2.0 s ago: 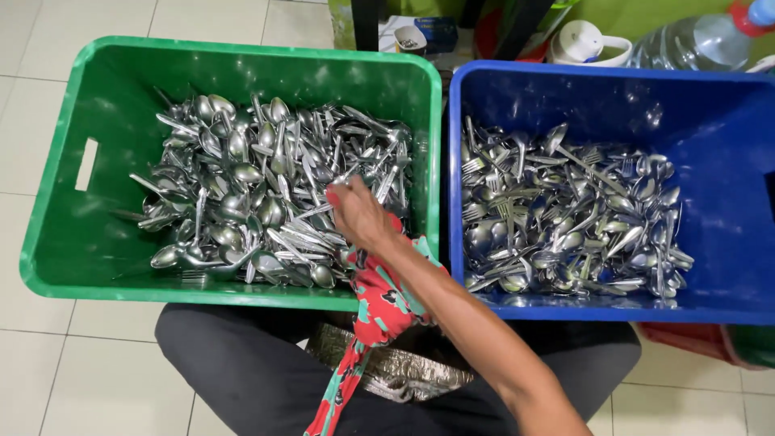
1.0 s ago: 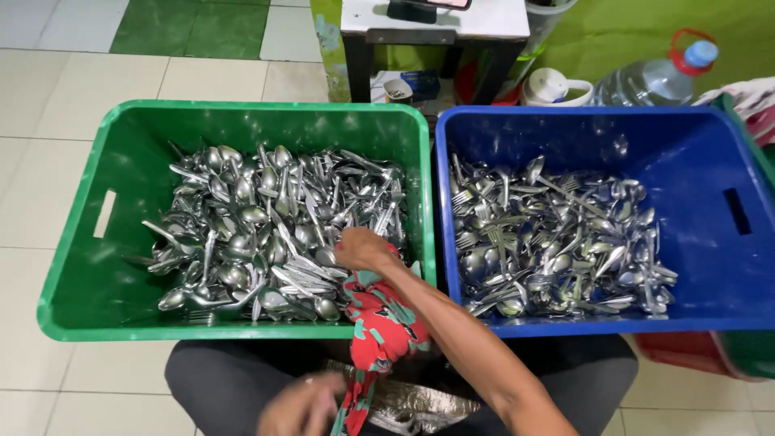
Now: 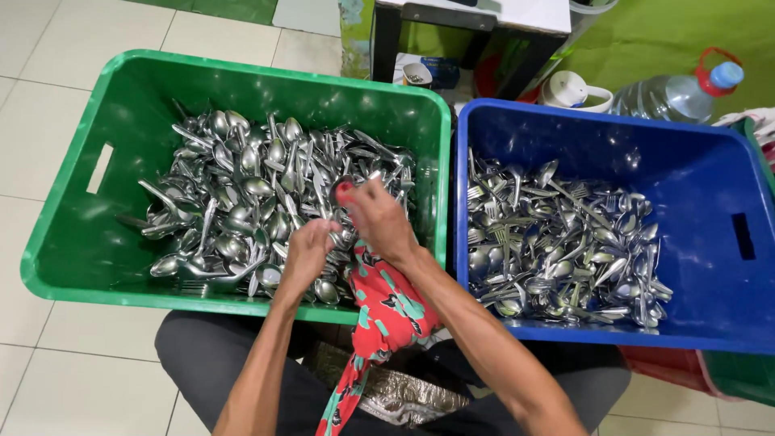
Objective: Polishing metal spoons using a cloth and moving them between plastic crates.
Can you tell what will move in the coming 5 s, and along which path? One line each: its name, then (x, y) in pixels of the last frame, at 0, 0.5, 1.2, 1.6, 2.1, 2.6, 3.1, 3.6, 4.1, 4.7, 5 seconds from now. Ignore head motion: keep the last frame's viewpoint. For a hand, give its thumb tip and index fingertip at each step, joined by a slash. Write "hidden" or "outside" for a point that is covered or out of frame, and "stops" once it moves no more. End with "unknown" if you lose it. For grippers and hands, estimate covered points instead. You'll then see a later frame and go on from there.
red floral cloth: (387, 309) (387, 306) (386, 304) (385, 292) (384, 301) (385, 294) (386, 309) stops
metal spoon: (338, 208) (339, 212) (342, 211) (339, 202) (340, 208) (345, 204) (339, 207) (295, 193) (327, 204) (315, 207) (314, 208)
left hand: (323, 224)/(340, 231) (330, 227)/(342, 243) (330, 228)/(346, 242) (317, 228)/(336, 237) (330, 228)/(338, 237) (329, 230)/(340, 224) (345, 183)/(364, 190) (290, 187)/(304, 192) (314, 179)/(328, 201) (292, 173)/(311, 198) (280, 164)/(300, 172)
right hand: (349, 205)/(344, 199) (355, 196)/(351, 193) (357, 189)/(354, 186) (384, 175)/(383, 172) (359, 188)/(351, 184) (383, 181)/(376, 185) (330, 214)/(344, 235) (356, 225)/(361, 243) (337, 213)/(329, 202) (335, 227)/(336, 239) (343, 234)/(348, 245)

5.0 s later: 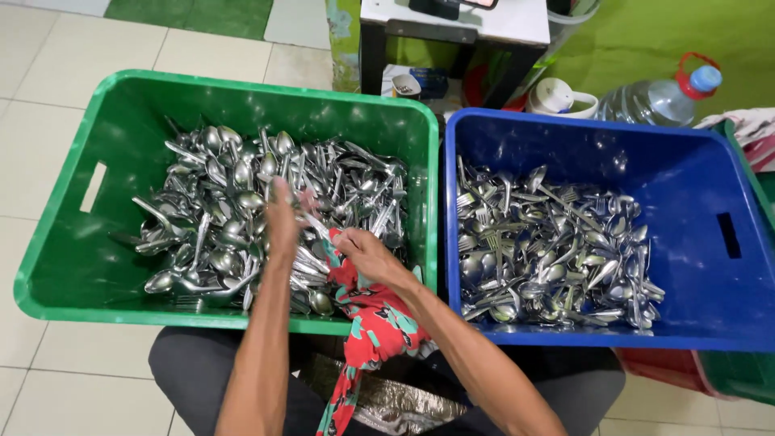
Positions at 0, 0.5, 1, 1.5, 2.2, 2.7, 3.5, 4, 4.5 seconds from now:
red floral cloth: (380, 317) (379, 298) (381, 300) (385, 310) (383, 317) (382, 319) (381, 308) (376, 304) (378, 298)
metal spoon: (309, 218) (331, 197) (329, 203) (334, 216) (347, 242) (226, 208) (648, 271) stops
left hand: (275, 175)/(295, 183) (337, 214)/(342, 219) (321, 229)/(338, 222) (326, 236)/(332, 232) (336, 201)/(319, 183) (192, 199)/(211, 195) (336, 194)/(320, 181) (307, 254)/(304, 250) (286, 241)/(273, 238)
right hand: (337, 244)/(343, 255) (369, 213)/(361, 196) (364, 204)/(372, 199) (353, 211)/(352, 188) (335, 226)/(343, 241) (335, 246)/(352, 275) (360, 204)/(360, 225) (370, 198)/(368, 215) (378, 192)/(376, 213)

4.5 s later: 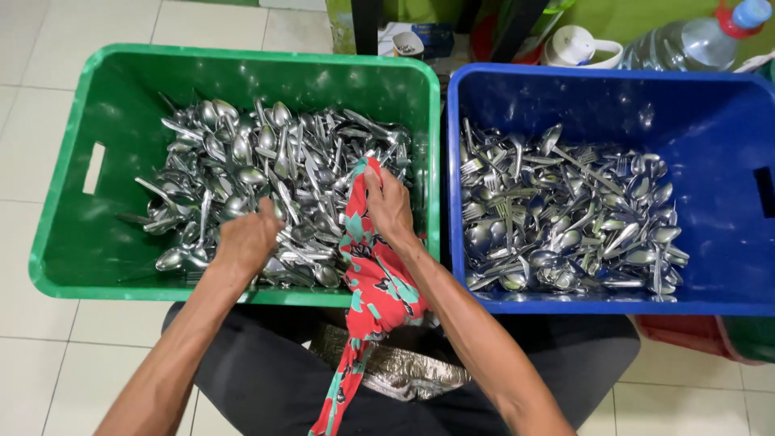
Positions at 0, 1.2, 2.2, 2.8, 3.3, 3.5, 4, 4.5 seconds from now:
red floral cloth: (378, 281) (387, 294) (385, 295) (383, 282) (385, 294) (384, 292) (383, 301) (378, 305)
metal spoon: (269, 208) (333, 209) (337, 216) (314, 187) (345, 183) (348, 201) (323, 194) (305, 197)
left hand: (282, 228)/(270, 225) (323, 231)/(325, 257) (329, 236)/(331, 251) (323, 218)/(335, 224) (356, 223)/(363, 233) (341, 214)/(321, 212) (305, 176)/(302, 175) (265, 163)/(286, 163)
right hand: (370, 172)/(371, 194) (341, 185)/(341, 179) (344, 178)/(348, 180) (379, 180)/(373, 184) (347, 201)/(344, 192) (373, 183)/(360, 187) (339, 202)/(341, 221) (327, 221)/(335, 243)

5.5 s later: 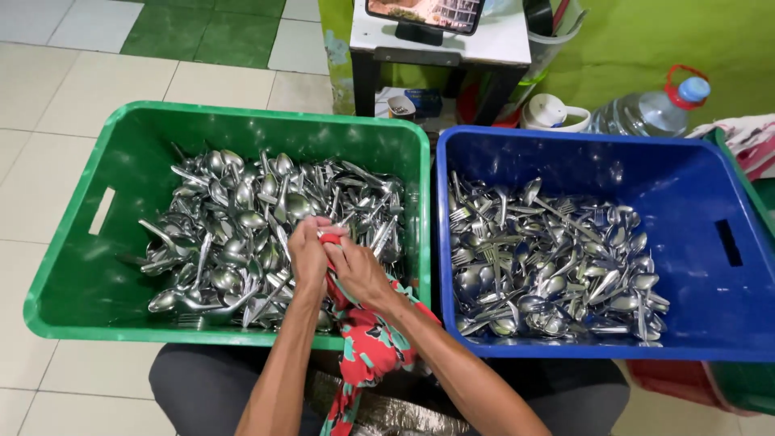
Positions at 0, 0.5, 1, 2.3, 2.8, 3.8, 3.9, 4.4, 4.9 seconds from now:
red floral cloth: (375, 337) (379, 331) (378, 334) (377, 331) (374, 334) (388, 332) (391, 327) (381, 315) (379, 324)
metal spoon: (308, 216) (341, 243) (333, 248) (325, 233) (268, 215) (381, 236) (375, 240) (346, 237) (346, 235)
left hand: (316, 221)/(338, 223) (329, 274)/(345, 266) (335, 261)/(347, 266) (307, 210)/(329, 211) (264, 203)/(262, 199) (398, 277)/(381, 270) (383, 274)/(374, 264) (337, 261)/(350, 282) (337, 269)/(352, 288)
right hand: (322, 244)/(335, 261) (348, 216)/(344, 206) (333, 235)/(337, 234) (324, 265)/(340, 282) (318, 278)/(331, 280) (383, 202)/(378, 214) (375, 202)/(372, 219) (390, 212)/(373, 234) (376, 212)/(370, 208)

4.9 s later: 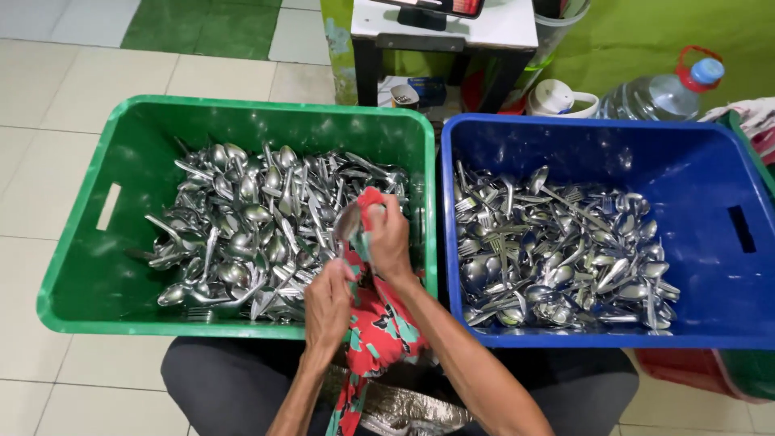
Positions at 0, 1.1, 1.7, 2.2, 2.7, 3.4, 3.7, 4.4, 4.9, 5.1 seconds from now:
red floral cloth: (380, 321) (372, 334) (375, 331) (376, 337) (376, 335) (376, 317) (372, 315) (375, 305) stops
metal spoon: (345, 233) (279, 220) (310, 218) (325, 259) (323, 235) (339, 243) (329, 249) hidden hidden hidden
left hand: (337, 267)/(352, 285) (279, 207)/(285, 206) (303, 239)/(326, 239) (324, 284)/(337, 275) (324, 236)/(305, 229) (338, 214)/(343, 219) (329, 247)/(338, 242) (339, 261)/(346, 249) (282, 232)/(286, 229) (283, 235)/(284, 233)
right hand: (374, 209)/(368, 206) (312, 274)/(324, 276) (342, 230)/(338, 221) (319, 247)/(320, 247) (331, 245)/(335, 266) (352, 223)/(345, 225) (344, 223)/(336, 228) (382, 205)/(384, 203) (368, 212)/(380, 211) (365, 214)/(376, 210)

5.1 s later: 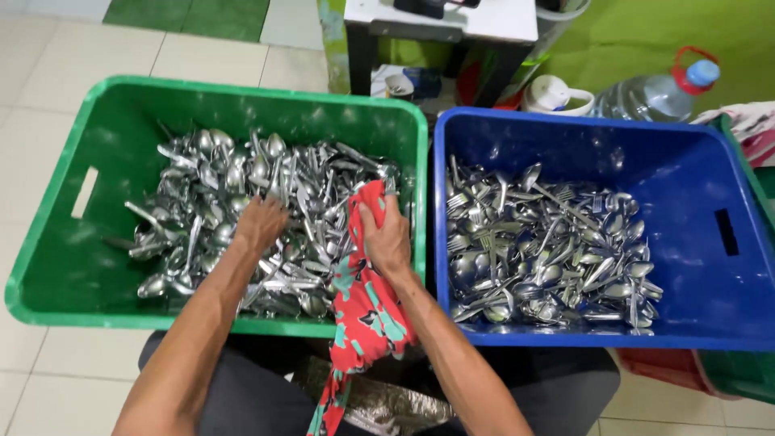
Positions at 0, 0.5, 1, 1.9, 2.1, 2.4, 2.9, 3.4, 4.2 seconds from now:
red floral cloth: (368, 303) (372, 305) (372, 316) (374, 320) (375, 315) (375, 308) (376, 315) (374, 308) (371, 316)
metal spoon: hidden (239, 184) (317, 234) (316, 236) (328, 222) (334, 219) (326, 235) (325, 237) (355, 228)
left hand: (276, 223)/(278, 221) (227, 213)/(228, 212) (306, 253)/(320, 260) (307, 251)/(321, 262) (309, 253)/(325, 259) (301, 251)/(318, 258) (306, 254)/(318, 265) (317, 257)/(320, 259) (323, 242)/(315, 215)
right hand: (361, 206)/(373, 202) (368, 219)/(368, 200) (334, 217)/(334, 204) (328, 224)/(328, 213) (350, 208)/(353, 190) (373, 193)/(373, 172) (343, 212)/(335, 195) (351, 194)/(351, 198) (337, 200)/(343, 215)

